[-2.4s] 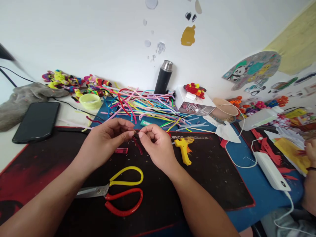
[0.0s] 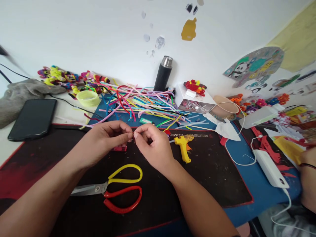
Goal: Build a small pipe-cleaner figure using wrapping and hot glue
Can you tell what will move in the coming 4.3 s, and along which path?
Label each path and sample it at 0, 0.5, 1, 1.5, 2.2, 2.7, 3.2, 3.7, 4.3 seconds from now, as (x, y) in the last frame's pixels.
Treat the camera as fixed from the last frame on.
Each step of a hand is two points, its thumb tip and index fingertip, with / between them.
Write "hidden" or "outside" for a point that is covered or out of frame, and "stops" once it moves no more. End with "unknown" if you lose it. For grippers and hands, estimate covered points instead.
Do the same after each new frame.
left hand: (137, 136)/(132, 137) (136, 140)/(131, 140) (135, 140)/(131, 141) (137, 134)/(133, 137) (133, 133)/(133, 135) stops

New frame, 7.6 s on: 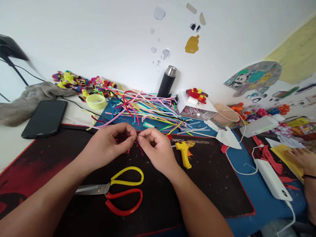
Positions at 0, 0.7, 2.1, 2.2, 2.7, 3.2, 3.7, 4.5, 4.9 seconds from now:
left hand: (137, 136)/(134, 140) (141, 135)/(137, 139) (141, 135)/(137, 138) (141, 135)/(137, 138) (142, 135)/(138, 137) (140, 135)/(135, 139) (141, 136)/(132, 140) (139, 142)/(131, 146) (139, 141)/(132, 146)

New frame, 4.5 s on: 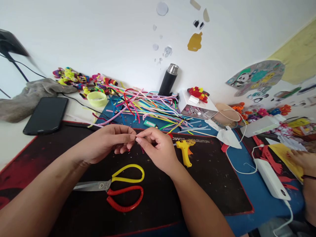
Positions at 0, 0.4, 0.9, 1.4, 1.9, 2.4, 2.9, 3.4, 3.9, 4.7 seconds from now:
short thin dark pipe cleaner: (136, 136) (136, 137) (138, 134) (139, 133) (152, 126) (152, 126) (153, 129) (152, 129) (147, 128) (140, 131)
short dark red pipe cleaner piece: hidden hidden hidden hidden (139, 141) (144, 148) hidden hidden hidden (137, 131)
left hand: (140, 139)/(132, 144) (141, 138)/(133, 143) (141, 132)/(133, 141) (143, 132)/(137, 139) (142, 135)/(136, 139) (143, 147)/(145, 149) (143, 147)/(143, 151) (144, 148)/(143, 151) (139, 145)/(138, 148) (140, 130)/(137, 124)
right hand: (136, 139)/(137, 140) (137, 138)/(138, 140) (139, 136)/(142, 139) (140, 135)/(142, 137) (150, 124)/(153, 128) (148, 123)/(150, 128) (145, 126)/(147, 129) (145, 127)/(147, 129) (144, 129)/(145, 130) (140, 134)/(140, 134)

